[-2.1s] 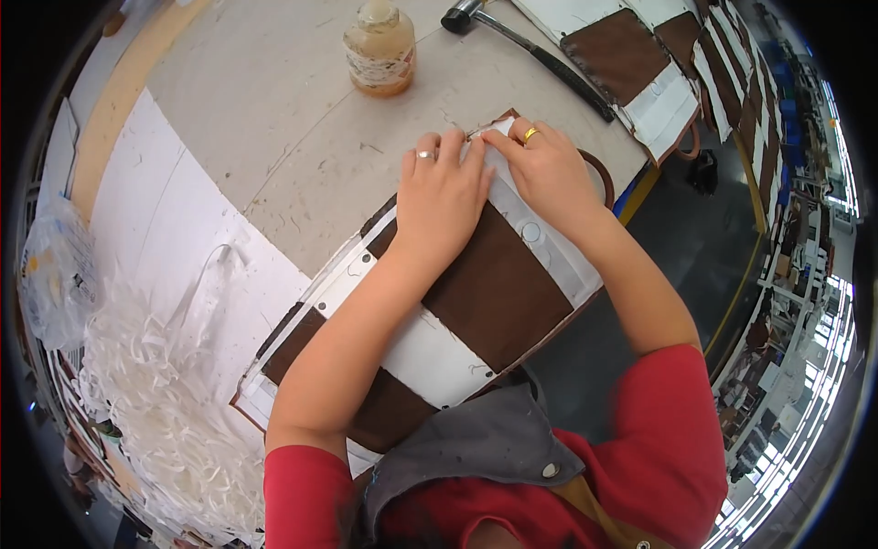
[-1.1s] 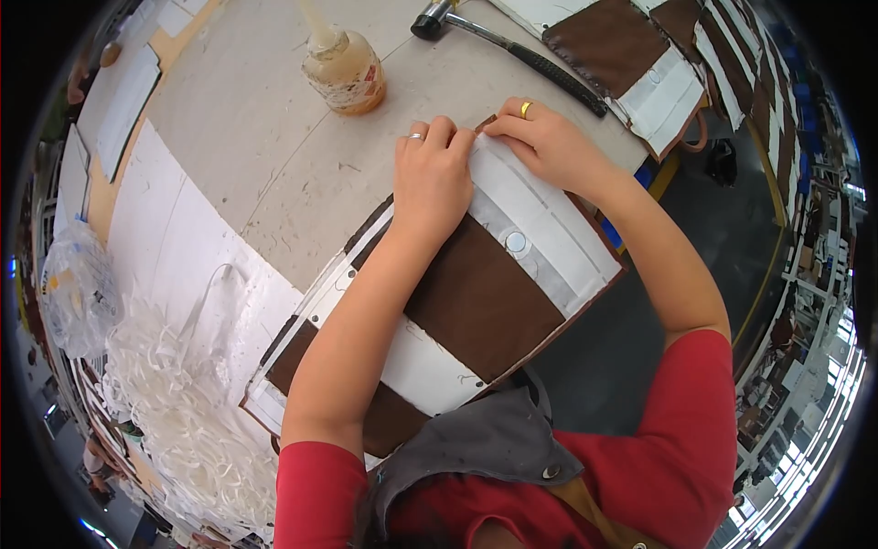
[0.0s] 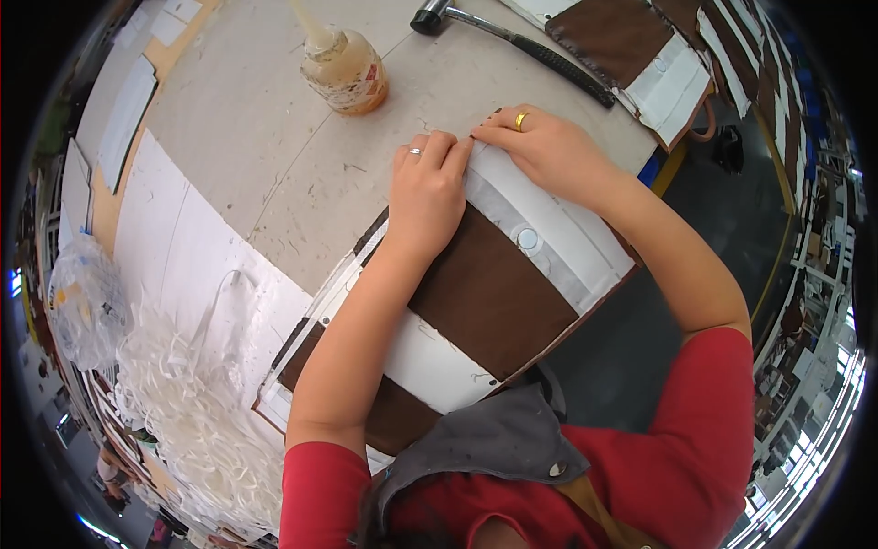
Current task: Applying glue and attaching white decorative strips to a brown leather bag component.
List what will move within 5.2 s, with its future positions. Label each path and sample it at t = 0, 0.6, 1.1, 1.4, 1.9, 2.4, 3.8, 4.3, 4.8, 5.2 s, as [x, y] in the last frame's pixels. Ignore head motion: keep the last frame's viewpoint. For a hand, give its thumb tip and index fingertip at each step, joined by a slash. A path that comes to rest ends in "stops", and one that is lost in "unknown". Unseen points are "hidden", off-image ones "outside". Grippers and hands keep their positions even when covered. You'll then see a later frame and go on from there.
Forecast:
left hand: [451, 163]/[469, 143] [452, 162]/[453, 142] [444, 162]/[449, 154] [440, 172]/[461, 156] [441, 174]/[453, 153] [449, 180]/[454, 169] [428, 188]/[439, 168] [414, 198]/[423, 175] [415, 204]/[428, 180] [407, 202]/[418, 178]
right hand: [508, 146]/[486, 133] [509, 151]/[482, 141] [511, 156]/[473, 143] [513, 155]/[482, 137] [511, 162]/[483, 150] [490, 155]/[470, 144] [495, 162]/[463, 148] [484, 176]/[455, 155] [476, 165]/[446, 144] [467, 185]/[431, 163]

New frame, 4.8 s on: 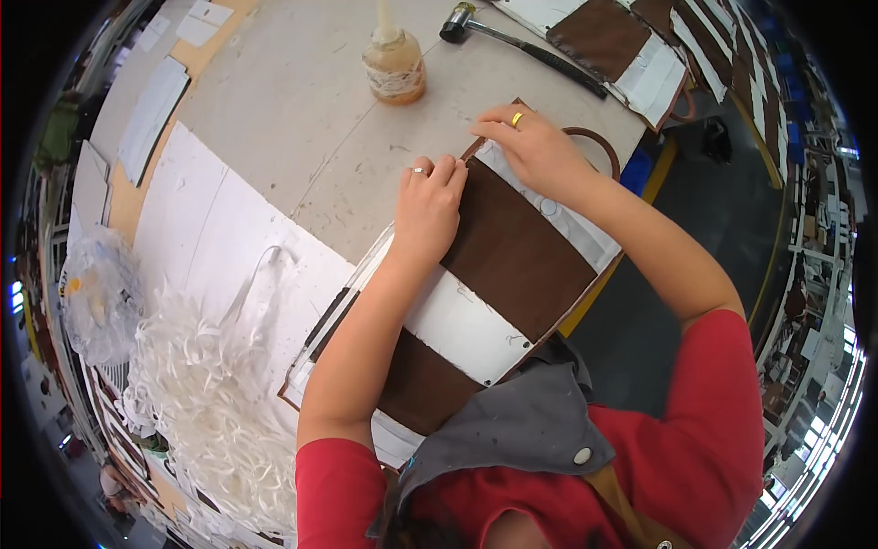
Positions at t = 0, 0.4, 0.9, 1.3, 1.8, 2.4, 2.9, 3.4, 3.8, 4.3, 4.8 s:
left hand: [450, 186]/[461, 164] [442, 184]/[452, 162] [435, 205]/[444, 179] [421, 210]/[424, 184] [421, 221]/[427, 199] [404, 225]/[390, 219] [399, 233]/[394, 225] [396, 239]/[399, 224] [399, 255]/[411, 234] [396, 248]/[409, 225] [401, 252]/[415, 217]
right hand: [503, 149]/[477, 131] [496, 167]/[465, 148] [498, 169]/[465, 157] [485, 178]/[455, 165] [483, 172]/[459, 159] [416, 213]/[406, 205] [419, 212]/[413, 210] [431, 213]/[421, 218] [444, 241]/[431, 238] [453, 210]/[423, 203] [486, 188]/[457, 174]

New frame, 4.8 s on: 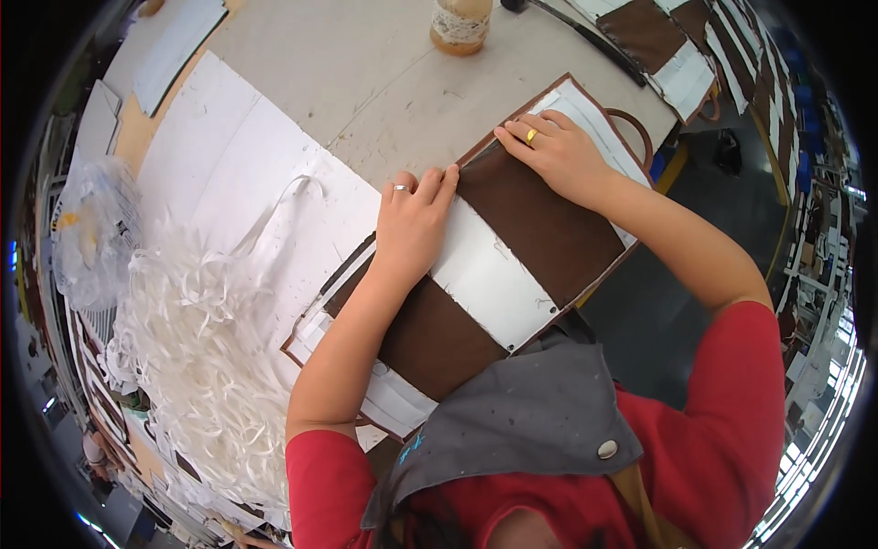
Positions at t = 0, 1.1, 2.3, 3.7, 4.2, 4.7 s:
brown and white leather bag panel: [483, 270] [478, 267] [490, 261] [493, 248] [493, 253] [492, 260]
left hand: [434, 203]/[454, 168] [434, 182]/[433, 160] [500, 141]/[508, 111] [431, 183]/[441, 156] [415, 207]/[428, 182] [401, 220]/[413, 199]
right hand: [527, 150]/[501, 132] [530, 157]/[519, 131] [552, 123]/[531, 96] [477, 163]/[460, 146] [470, 172]/[443, 164] [455, 200]/[430, 188]

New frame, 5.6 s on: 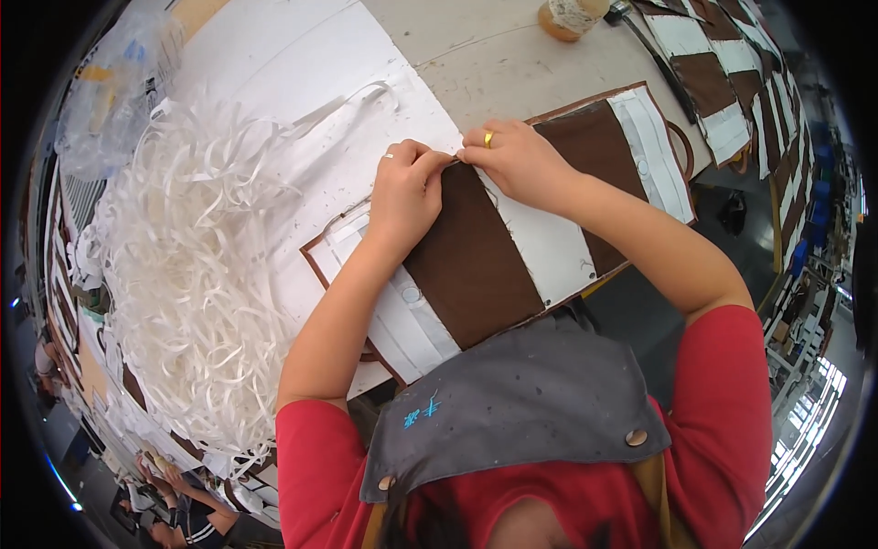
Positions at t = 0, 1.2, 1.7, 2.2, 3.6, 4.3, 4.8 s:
brown and white leather bag panel: [538, 225] [560, 198] [556, 203] [556, 201] [560, 199] [553, 202] [555, 205]
left hand: [438, 168]/[444, 162] [455, 150]/[466, 138] [433, 171]/[451, 157] [416, 170]/[423, 155] [397, 199]/[413, 180] [390, 182]/[390, 183] [382, 209]/[395, 199]
right hand: [483, 168]/[471, 162] [611, 114]/[604, 89] [490, 162]/[469, 148] [483, 168]/[459, 152] [473, 165]/[452, 150] [434, 195]/[405, 189] [434, 190]/[414, 181]

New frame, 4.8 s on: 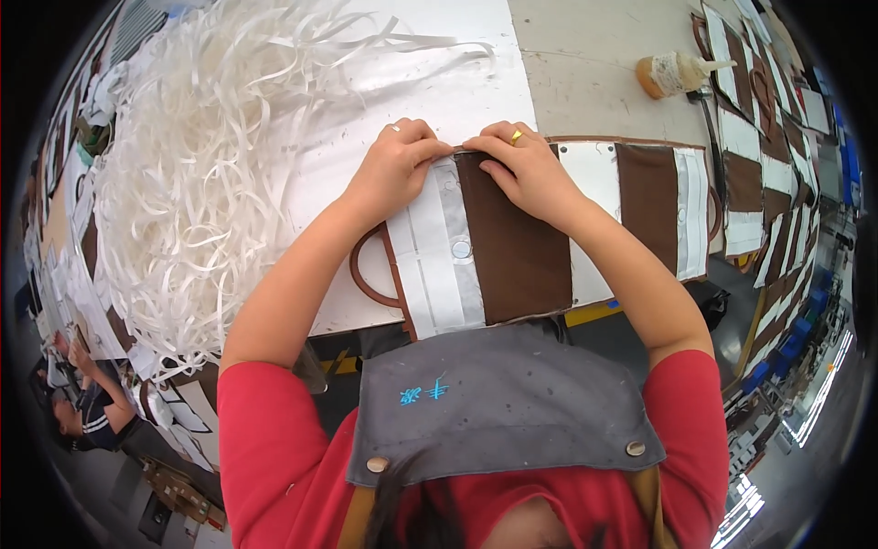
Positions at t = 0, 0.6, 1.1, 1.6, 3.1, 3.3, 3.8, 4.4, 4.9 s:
left hand: [430, 158]/[447, 154] [430, 158]/[454, 151] [413, 158]/[426, 152] [419, 197]/[421, 173] [413, 212]/[410, 183] [412, 212]/[408, 182] [417, 203]/[407, 167] [424, 199]/[417, 159] [408, 201]/[408, 168]
right hand: [486, 162]/[472, 146] [547, 152]/[531, 138] [465, 162]/[451, 146] [451, 155]/[432, 143] [446, 169]/[407, 164] [445, 168]/[403, 168] [448, 163]/[427, 163] [458, 184]/[443, 165] [705, 138]/[715, 133]

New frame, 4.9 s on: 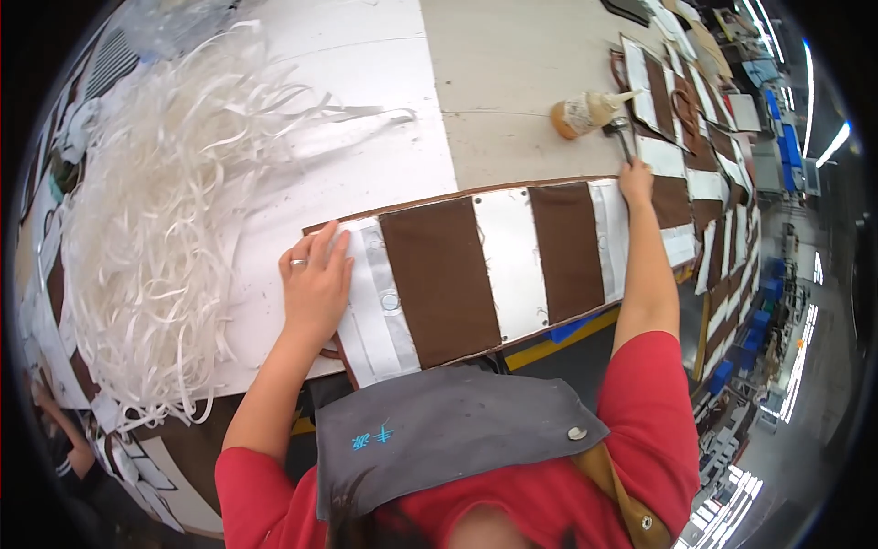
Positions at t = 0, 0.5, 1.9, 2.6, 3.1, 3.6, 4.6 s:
brown and white leather bag panel: [510, 265] [503, 263] [498, 260] [500, 265] [498, 268] [491, 276] [487, 251]
black-handled mallet: [628, 156] [533, 186] [434, 212] [523, 214] [555, 191] [622, 203] [631, 164]
left hand: [340, 264]/[337, 234] [437, 248]/[440, 219] [379, 290]/[385, 261] [382, 270]/[386, 248] [479, 226]/[489, 201] [504, 228]/[518, 199] [396, 198]/[374, 199]
right hand: [620, 162]/[629, 155] [539, 218]/[537, 189] [434, 237]/[454, 232] [520, 234]/[527, 226] [559, 227]/[554, 186] [610, 228]/[625, 198] [602, 211]/[607, 203]

